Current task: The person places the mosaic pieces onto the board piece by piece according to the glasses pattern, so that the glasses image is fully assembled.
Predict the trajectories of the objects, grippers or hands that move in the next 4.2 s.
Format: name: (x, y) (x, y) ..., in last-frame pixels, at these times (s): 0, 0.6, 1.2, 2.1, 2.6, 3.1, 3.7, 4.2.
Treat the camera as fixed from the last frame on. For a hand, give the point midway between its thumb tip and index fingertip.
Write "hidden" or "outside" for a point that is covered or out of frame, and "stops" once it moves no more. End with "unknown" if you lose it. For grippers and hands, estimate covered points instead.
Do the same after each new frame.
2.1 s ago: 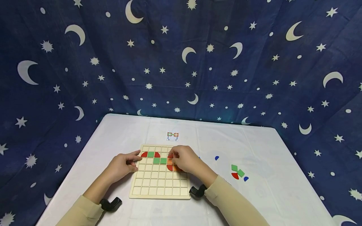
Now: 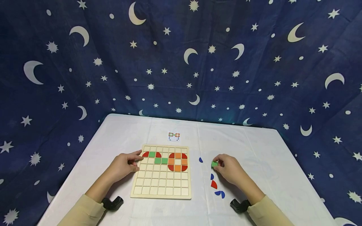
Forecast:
green square tile: (214, 164) (185, 160) (163, 157) (145, 159) stops
right hand: (216, 166) (184, 161) (162, 159) (145, 161) (148, 161) (148, 160) (171, 164) (204, 173)

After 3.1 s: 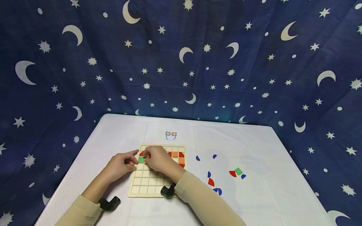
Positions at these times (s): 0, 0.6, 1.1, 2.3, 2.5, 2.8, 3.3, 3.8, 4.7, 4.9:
red quarter-circle tile: (232, 173) (232, 173) (232, 173) (224, 170) (211, 169) (185, 167) (153, 166) (141, 166) stops
right hand: (145, 160) (168, 163) (201, 171) (227, 174) (213, 172) (187, 170) (155, 169) (144, 168) (144, 168) (151, 167)

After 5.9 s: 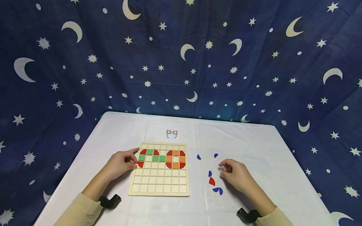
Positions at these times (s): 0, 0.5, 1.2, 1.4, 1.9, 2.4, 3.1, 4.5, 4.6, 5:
green square tile: (233, 168) (233, 168) (207, 165) (192, 166) (163, 166) (149, 163) stops
right hand: (222, 171) (236, 170) (208, 167) (193, 168) (163, 169) (150, 165) (148, 166) (215, 178) (216, 179) (211, 183)

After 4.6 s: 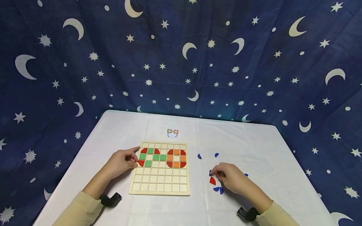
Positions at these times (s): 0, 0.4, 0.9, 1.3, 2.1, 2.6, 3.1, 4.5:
red quarter-circle tile: (213, 181) (209, 181) (204, 181) (194, 174) (159, 165) (155, 164) stops
right hand: (217, 178) (212, 183) (205, 183) (194, 177) (159, 168) (154, 167) (154, 165) (202, 157)

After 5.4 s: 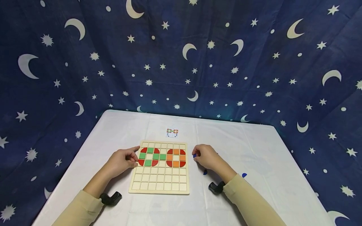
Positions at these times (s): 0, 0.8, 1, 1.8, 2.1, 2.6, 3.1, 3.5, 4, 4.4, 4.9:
blue semicircle tile: (195, 155) (192, 157) (183, 159) (142, 169) stops
right hand: (194, 159) (192, 159) (183, 161) (142, 173) (141, 172) (142, 171) (142, 170) (164, 165) (201, 162) (217, 157) (212, 156)

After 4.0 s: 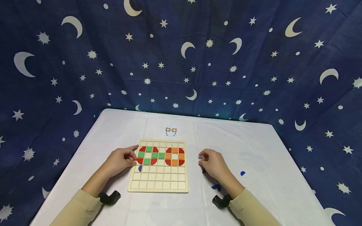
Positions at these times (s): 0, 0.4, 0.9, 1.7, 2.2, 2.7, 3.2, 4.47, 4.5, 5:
blue semicircle tile: (214, 153) (214, 153) (210, 152) (171, 166) (146, 172) (138, 176) stops
right hand: (200, 160) (216, 156) (211, 155) (171, 169) (146, 176) (138, 180) (139, 178) (191, 178) (193, 178) (212, 185)

